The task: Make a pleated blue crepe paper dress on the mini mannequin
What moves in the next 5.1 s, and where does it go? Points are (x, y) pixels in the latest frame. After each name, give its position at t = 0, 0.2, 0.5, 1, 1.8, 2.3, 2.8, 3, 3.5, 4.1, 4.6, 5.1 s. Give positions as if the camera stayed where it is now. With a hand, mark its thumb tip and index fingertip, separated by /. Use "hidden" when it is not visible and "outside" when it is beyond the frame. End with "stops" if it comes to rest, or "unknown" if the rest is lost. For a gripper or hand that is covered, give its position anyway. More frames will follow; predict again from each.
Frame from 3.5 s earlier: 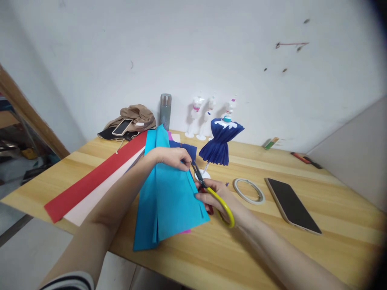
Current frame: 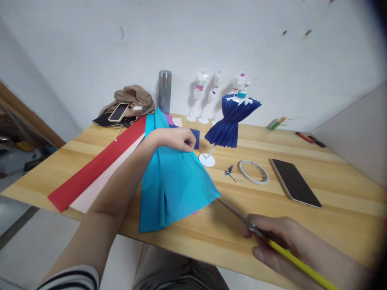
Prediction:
yellow-handled scissors: hidden (281, 224) (248, 192) (224, 180) (225, 189) (225, 189) (227, 188) (228, 188) (229, 192) (232, 192) (238, 192) (243, 194)
turquoise crepe paper sheet: (172, 176) (173, 175) (171, 176) (172, 175) (170, 173) (175, 172) (181, 173) (181, 174) (183, 178) (185, 178) (187, 176) (189, 176)
left hand: (188, 150)/(187, 154) (190, 151)/(190, 154) (191, 152)/(191, 156) (190, 152)/(191, 156) (153, 142)/(149, 139) (172, 127)/(171, 128) (182, 143)/(181, 147) (190, 144)/(192, 146) (209, 173)/(208, 177) (214, 173)/(208, 176) (216, 172)/(218, 175) (215, 188)/(213, 187)

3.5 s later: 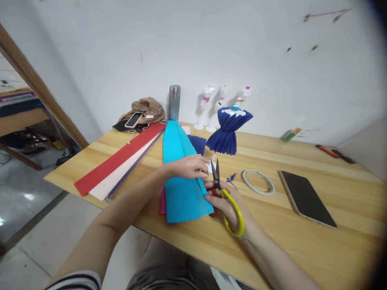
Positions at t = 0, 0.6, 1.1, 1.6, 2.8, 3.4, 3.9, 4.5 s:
yellow-handled scissors: (223, 194) (225, 194) (230, 195) (236, 197) hidden (246, 229) (274, 243) (240, 194)
turquoise crepe paper sheet: (183, 179) (184, 179) (186, 177) (189, 178) (192, 177) (189, 176) stops
left hand: (208, 177)/(207, 181) (211, 177)/(205, 179) (214, 176)/(216, 179) (212, 191)/(210, 190) (214, 184)/(213, 184) stops
right hand: (202, 194)/(207, 188) (205, 195)/(209, 189) (212, 196)/(214, 192) (218, 193)/(220, 191) unknown

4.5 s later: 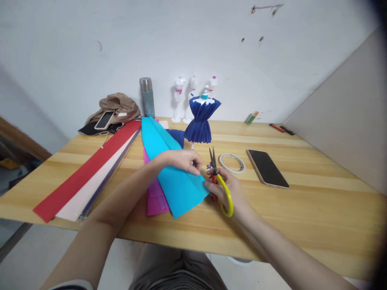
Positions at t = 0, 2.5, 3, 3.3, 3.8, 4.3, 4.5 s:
yellow-handled scissors: (219, 180) (210, 186) (212, 184) (219, 181) (231, 166) (226, 164) (228, 161)
turquoise crepe paper sheet: (172, 169) (174, 170) (173, 170) (176, 171) (167, 159) (169, 174) (167, 175)
left hand: (198, 176)/(196, 175) (185, 138)/(186, 130) (149, 123)/(147, 122) unknown
right hand: (201, 183)/(208, 176) (198, 188)/(199, 183) (199, 187)/(202, 181) (204, 185)/(206, 177) (218, 172)/(217, 165) (216, 175)/(213, 167) (218, 170)/(213, 163)

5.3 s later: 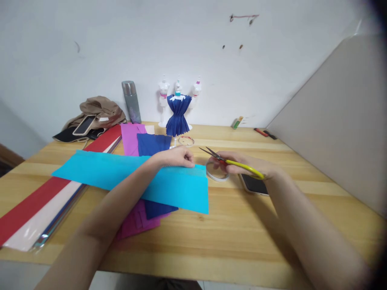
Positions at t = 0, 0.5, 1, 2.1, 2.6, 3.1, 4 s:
yellow-handled scissors: (211, 166) (213, 162) (215, 157) (215, 156) (218, 155) stops
turquoise crepe paper sheet: (136, 177) (136, 176) (136, 175) (138, 174) (139, 174) (145, 172) (145, 173)
left hand: (194, 167)/(190, 168) (195, 165)/(192, 166) (196, 164)/(192, 165) (201, 160)/(194, 163) (186, 161)/(182, 163) (174, 157)/(171, 159) (170, 158)/(172, 157)

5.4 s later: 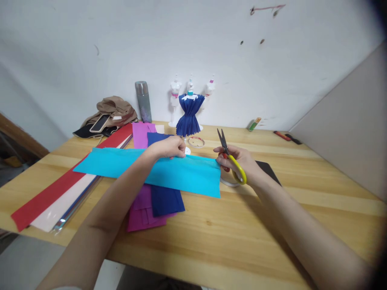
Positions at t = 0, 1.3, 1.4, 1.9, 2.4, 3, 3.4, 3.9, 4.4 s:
left hand: (182, 157)/(181, 158) (186, 154)/(187, 156) (185, 153)/(189, 156) (190, 158)/(191, 158) (198, 156)/(189, 156) (195, 158)/(189, 161) (189, 158)/(193, 162) (194, 159)/(195, 162) (205, 160)/(199, 163)

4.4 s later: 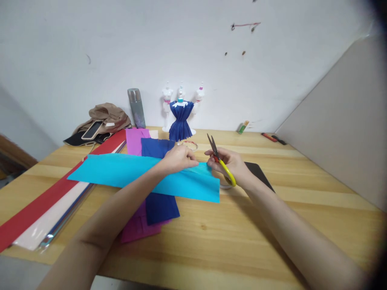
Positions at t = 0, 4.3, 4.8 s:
left hand: (197, 164)/(192, 167) (189, 162)/(188, 166) (188, 162)/(188, 166)

